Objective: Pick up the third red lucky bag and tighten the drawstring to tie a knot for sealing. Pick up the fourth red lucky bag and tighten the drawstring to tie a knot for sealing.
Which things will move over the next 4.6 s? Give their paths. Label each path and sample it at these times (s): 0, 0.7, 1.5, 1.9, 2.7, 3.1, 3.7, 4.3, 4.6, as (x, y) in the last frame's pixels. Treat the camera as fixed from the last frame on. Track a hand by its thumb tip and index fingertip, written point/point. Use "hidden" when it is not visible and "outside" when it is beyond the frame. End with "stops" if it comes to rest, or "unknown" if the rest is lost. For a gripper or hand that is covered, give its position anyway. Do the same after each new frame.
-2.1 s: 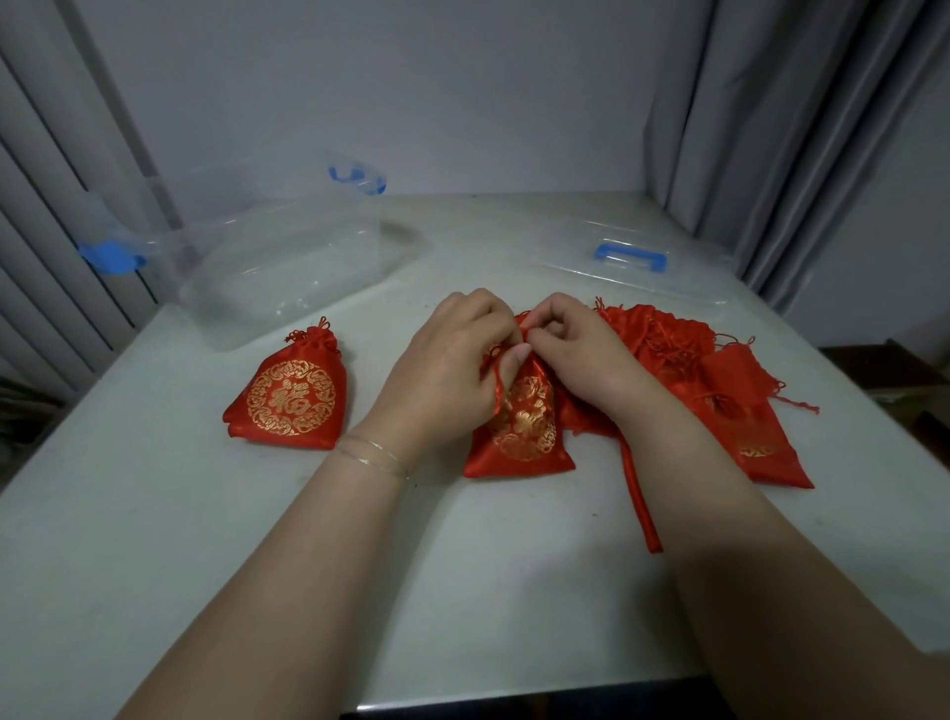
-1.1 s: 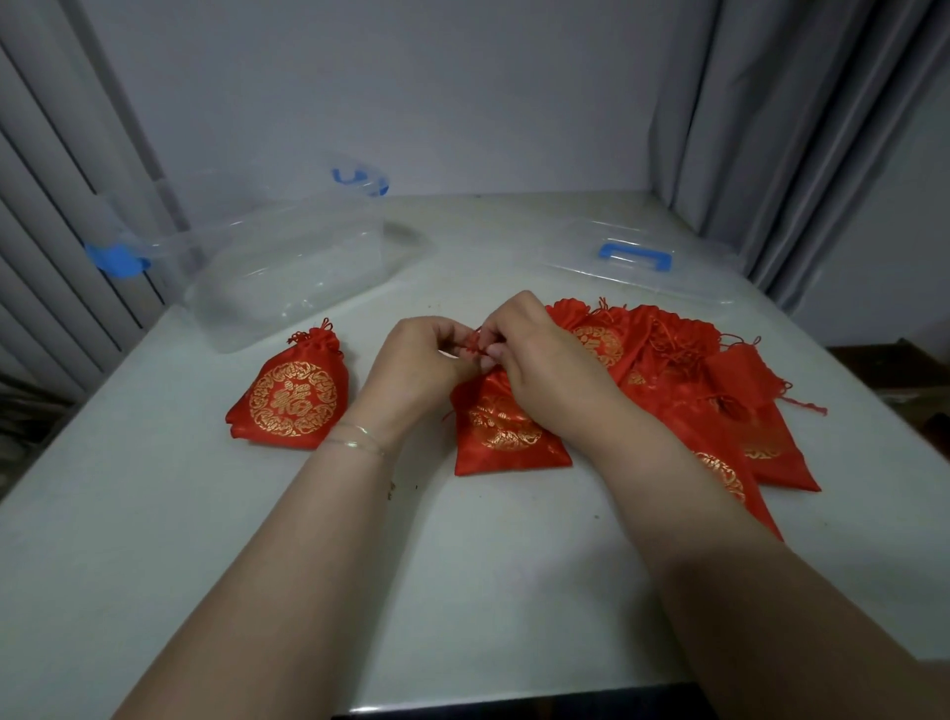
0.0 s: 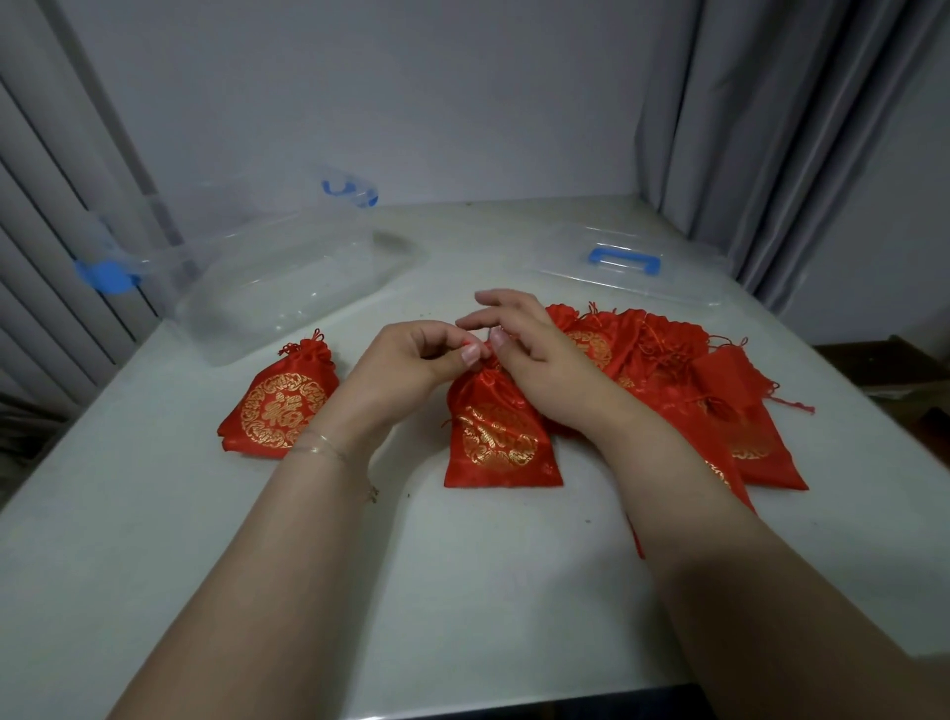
red satin pouch with gold emblem: (499, 430) (488, 423) (477, 434) (477, 431) (474, 422) (478, 423) (336, 393) (302, 382) (302, 382)
red satin pouch with gold emblem: (588, 344) (588, 344) (588, 344) hidden hidden hidden (504, 359) (499, 358) (464, 339)
left hand: (476, 350)/(488, 351) (468, 358)/(467, 347) (465, 354)/(475, 347) (484, 349)/(489, 344) (469, 357)/(477, 344) (470, 353)/(478, 347) (299, 359)/(296, 339) (429, 317)/(428, 354) (421, 294)/(463, 339)
right hand: (492, 330)/(460, 323) (472, 361)/(483, 368) (480, 347)/(483, 353) (495, 335)/(489, 334) (513, 337)/(522, 344) (504, 338)/(507, 336) (543, 349)/(518, 326) (530, 339)/(498, 330) (513, 341)/(462, 326)

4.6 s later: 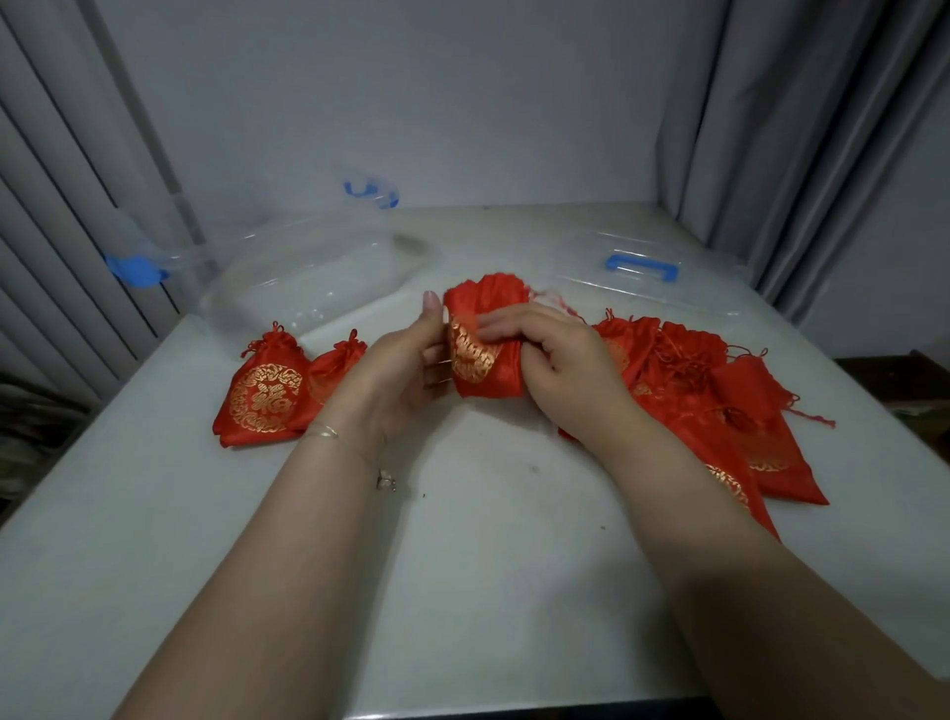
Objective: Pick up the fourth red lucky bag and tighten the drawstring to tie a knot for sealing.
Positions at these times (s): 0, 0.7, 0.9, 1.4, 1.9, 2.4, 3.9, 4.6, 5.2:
red satin pouch with gold emblem: (484, 341) (478, 385) (477, 384) (500, 371) (519, 405) (492, 413) (497, 399) (480, 424) (490, 425)
left hand: (442, 296)/(482, 341) (428, 292)/(455, 303) (410, 287)/(428, 288) (376, 290)/(398, 310) (501, 319)/(518, 339) (494, 356)/(496, 344) (481, 342)/(475, 328) (497, 341)/(504, 333) (492, 343)/(501, 345)
right hand: (533, 345)/(482, 329) (519, 324)/(511, 345) (519, 322)/(510, 341) (570, 291)/(604, 326) (541, 324)/(562, 344) (508, 331)/(532, 353) (526, 303)/(526, 323) (509, 338)/(498, 338) (524, 339)/(527, 348)

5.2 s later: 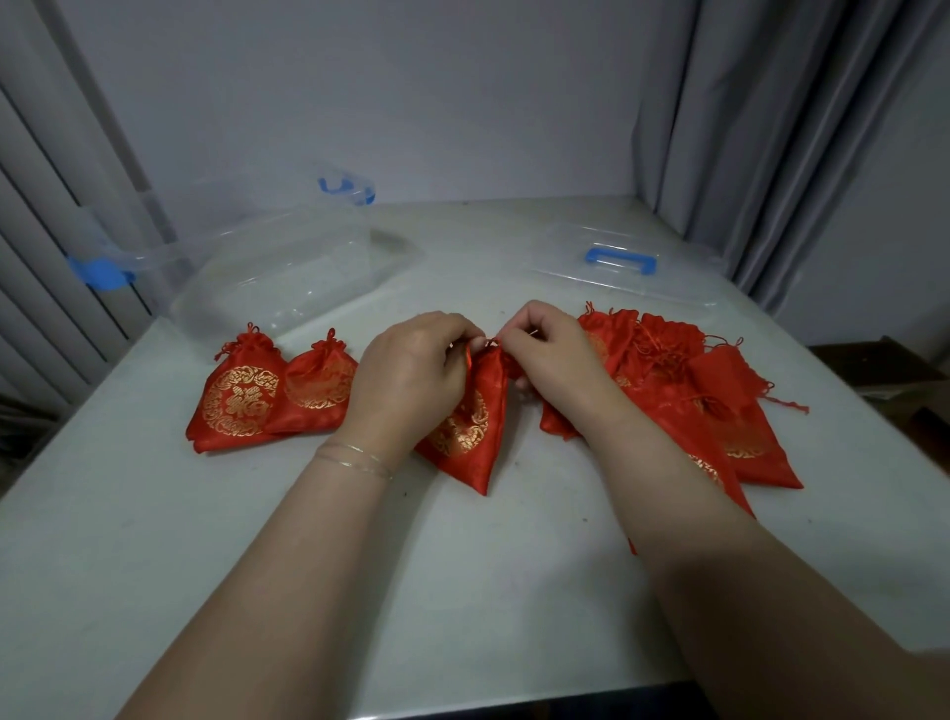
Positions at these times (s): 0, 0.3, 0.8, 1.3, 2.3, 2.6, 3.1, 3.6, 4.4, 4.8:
red satin pouch with gold emblem: (471, 422) (492, 406) (492, 409) (477, 413) (477, 409) (477, 404) (463, 424) (455, 428) (461, 421) (475, 412)
left hand: (470, 338)/(480, 340) (474, 336)/(470, 350) (489, 335)/(480, 351) (473, 330)/(471, 333) (466, 330)/(468, 321) (465, 341)/(463, 330) (467, 340)/(469, 325) (472, 338)/(479, 338) (480, 339)/(473, 340) (477, 334)/(475, 351)
right hand: (503, 334)/(506, 343) (511, 331)/(513, 334) (509, 328)/(506, 330) (485, 334)/(482, 330) (496, 314)/(492, 304) (489, 340)/(479, 317) (478, 339)/(484, 353) (476, 317)/(500, 351) (505, 338)/(505, 343) (502, 325)/(503, 321)

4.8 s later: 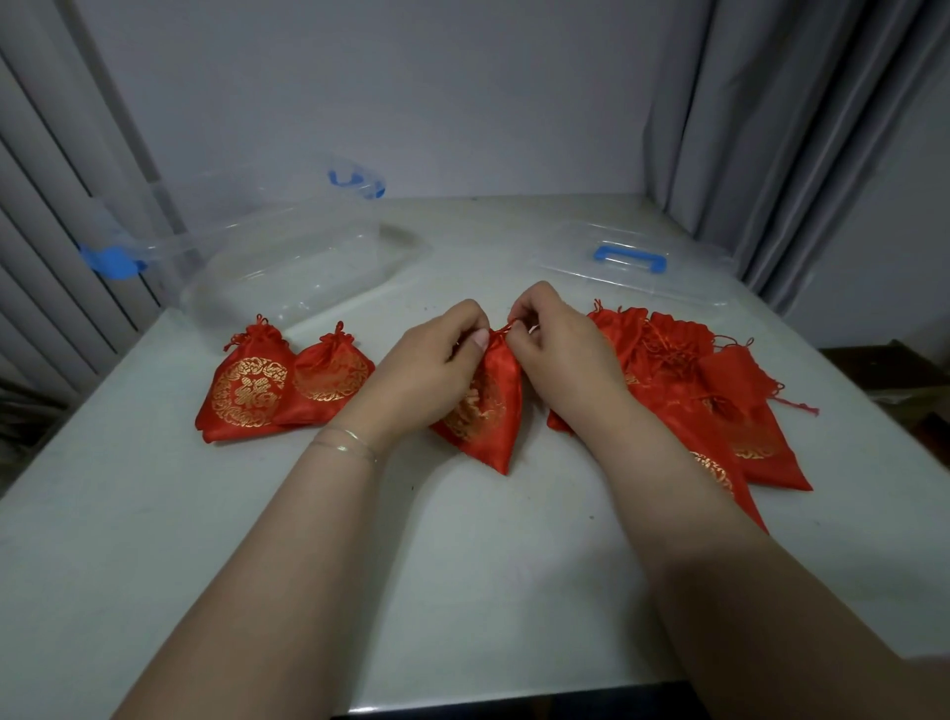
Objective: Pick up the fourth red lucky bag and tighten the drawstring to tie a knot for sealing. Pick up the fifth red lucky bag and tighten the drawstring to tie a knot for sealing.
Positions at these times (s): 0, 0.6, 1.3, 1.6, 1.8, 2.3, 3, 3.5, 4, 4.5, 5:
red satin pouch with gold emblem: (485, 407) (338, 366) (335, 375) stops
red satin pouch with gold emblem: hidden (542, 357) (466, 331) (481, 366) (488, 380) (487, 384) (477, 390) (481, 419) (480, 409) (468, 414) (468, 421)
left hand: (487, 329)/(484, 346) (327, 352)/(311, 334) (415, 281)/(492, 317) (468, 338)/(482, 331) (470, 323)/(491, 335) (404, 297)/(427, 330) (435, 270)/(483, 295) (470, 352)/(476, 349) (461, 344)/(466, 331) (468, 339)/(476, 334) (476, 346)/(488, 343)
right hand: (512, 321)/(513, 317) (521, 344)/(528, 318) (446, 367)/(436, 325) (513, 290)/(507, 262) (524, 304)/(526, 330) (523, 306)/(537, 324) (521, 317)/(549, 337) (496, 332)/(508, 349) (466, 352)/(467, 361) (519, 287)/(520, 333) (495, 339)/(499, 356)

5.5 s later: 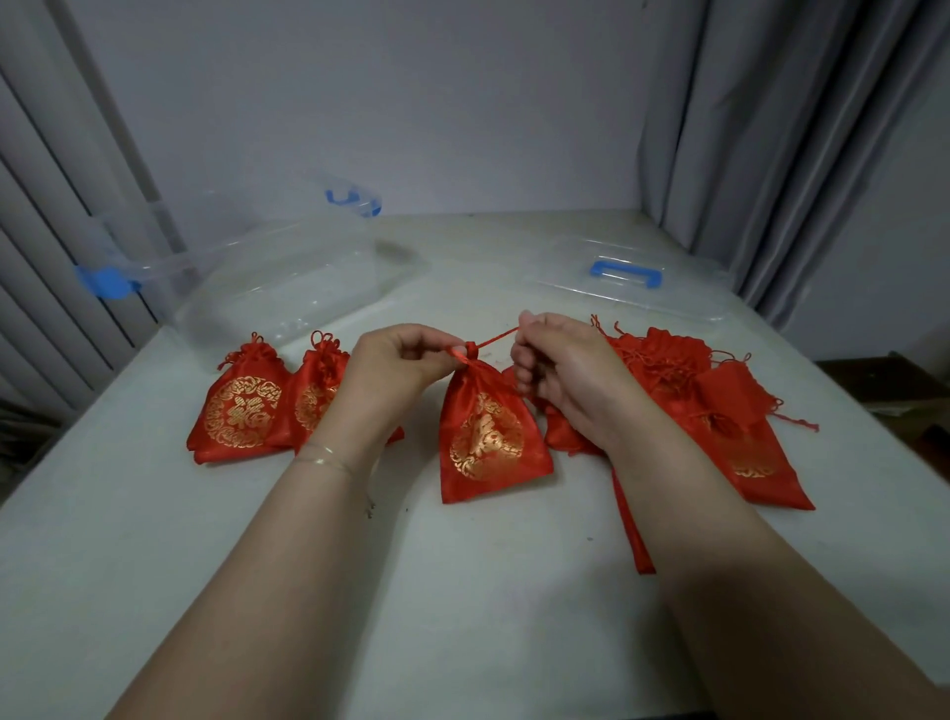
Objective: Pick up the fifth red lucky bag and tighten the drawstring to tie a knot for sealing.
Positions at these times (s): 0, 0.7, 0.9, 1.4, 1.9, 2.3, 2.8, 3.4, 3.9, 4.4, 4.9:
red satin pouch with gold emblem: (488, 434) (500, 418) (514, 439) (469, 427) (463, 429) (475, 410) (483, 430) (444, 442) (445, 452) (437, 436) (446, 435)
left hand: (463, 356)/(466, 347) (456, 368)/(452, 354) (467, 380)/(473, 360) (487, 354)/(493, 350) (464, 355)/(490, 355) (465, 354)/(474, 359) (494, 357)/(486, 375) (478, 340)/(475, 367) (491, 370)/(488, 373) (475, 358)/(481, 353) (478, 366)/(475, 357)
right hand: (514, 316)/(521, 340) (500, 366)/(511, 381) (500, 335)/(474, 329) (497, 332)/(498, 359) (497, 364)/(489, 363) (519, 349)/(518, 351) (519, 354)/(515, 356) (492, 359)/(488, 358) (490, 343)/(471, 339) (485, 345)/(493, 360) (497, 345)/(474, 333)

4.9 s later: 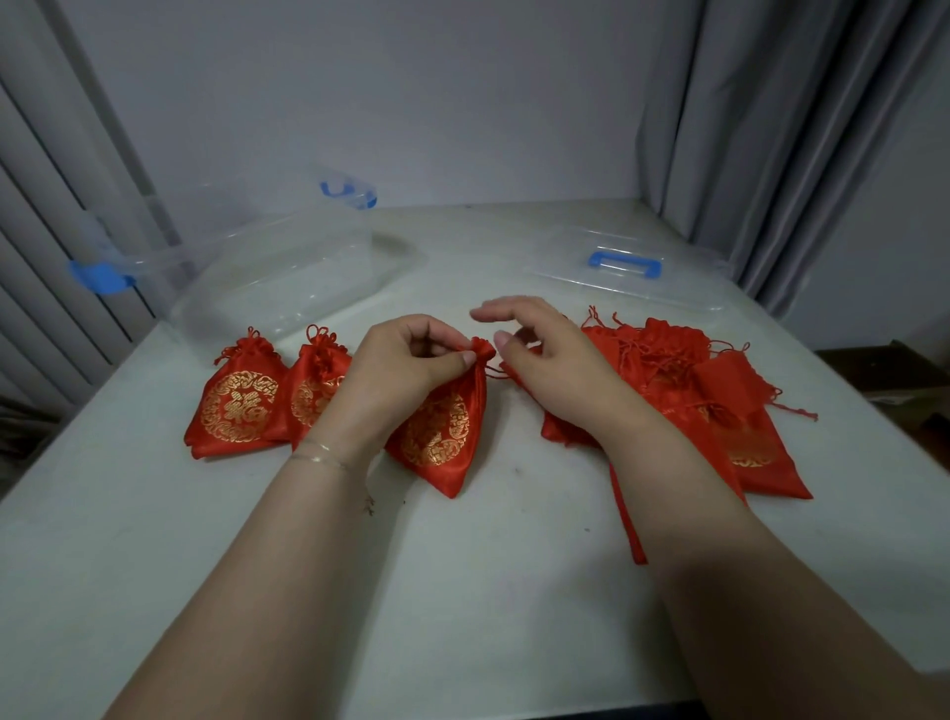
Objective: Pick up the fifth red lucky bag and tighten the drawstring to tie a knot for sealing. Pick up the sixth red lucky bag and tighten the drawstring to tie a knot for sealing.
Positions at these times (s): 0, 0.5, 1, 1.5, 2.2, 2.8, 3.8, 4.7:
red satin pouch with gold emblem: (442, 428) (438, 422) (466, 401) (469, 403) (469, 391) (345, 385) (292, 379) (292, 379)
small plain red pouch: (594, 354) (594, 354) (594, 354) (594, 354) (594, 354) (545, 362) (488, 358) (472, 369)
left hand: (474, 358)/(471, 349) (465, 349)/(472, 338) (481, 349)/(488, 345) (487, 358)/(479, 357) (482, 371)/(476, 381) (348, 354)/(322, 343) (501, 371)/(502, 346) (359, 278)/(395, 306)
right hand: (493, 337)/(470, 325) (471, 353)/(475, 360) (495, 332)/(483, 336) (500, 366)/(488, 363) (498, 341)/(489, 338) (531, 358)/(549, 322) (508, 306)/(501, 330) (524, 325)/(524, 348)

